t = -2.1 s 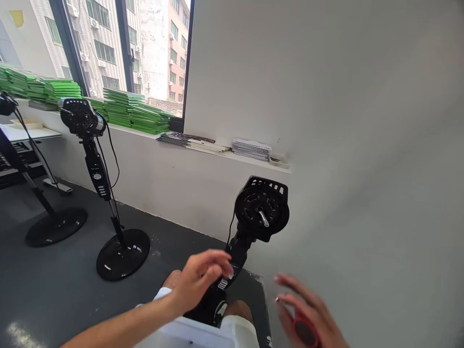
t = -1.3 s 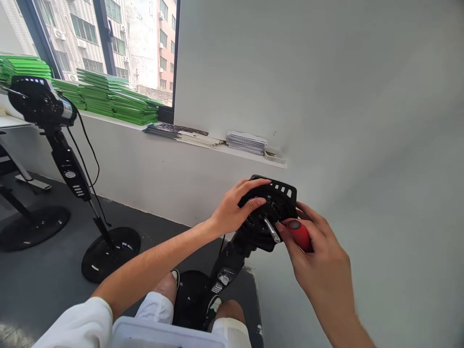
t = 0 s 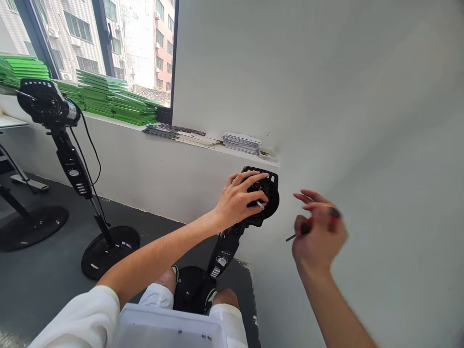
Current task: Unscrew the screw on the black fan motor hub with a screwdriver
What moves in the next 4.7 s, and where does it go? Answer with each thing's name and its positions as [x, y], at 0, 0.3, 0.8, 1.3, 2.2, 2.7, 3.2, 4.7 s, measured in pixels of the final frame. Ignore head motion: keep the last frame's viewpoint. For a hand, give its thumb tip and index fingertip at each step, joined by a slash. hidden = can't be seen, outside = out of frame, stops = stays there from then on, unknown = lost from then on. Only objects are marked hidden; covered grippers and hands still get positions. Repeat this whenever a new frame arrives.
red-handled screwdriver: hidden [376, 223] [333, 218] [306, 213] [301, 217] [305, 210] [313, 214] [315, 218]
left hand: [262, 200]/[265, 200] [262, 199]/[265, 199] [263, 198]/[266, 198] [262, 197]/[265, 197] [258, 201]/[263, 199] [261, 206]/[256, 162] stops

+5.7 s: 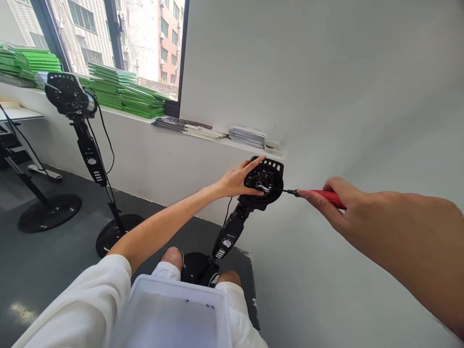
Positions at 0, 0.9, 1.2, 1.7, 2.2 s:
right hand: [313, 197]/[339, 200] [316, 199]/[330, 193] [315, 196]/[334, 201] [309, 201]/[317, 197] [316, 204]/[331, 203]

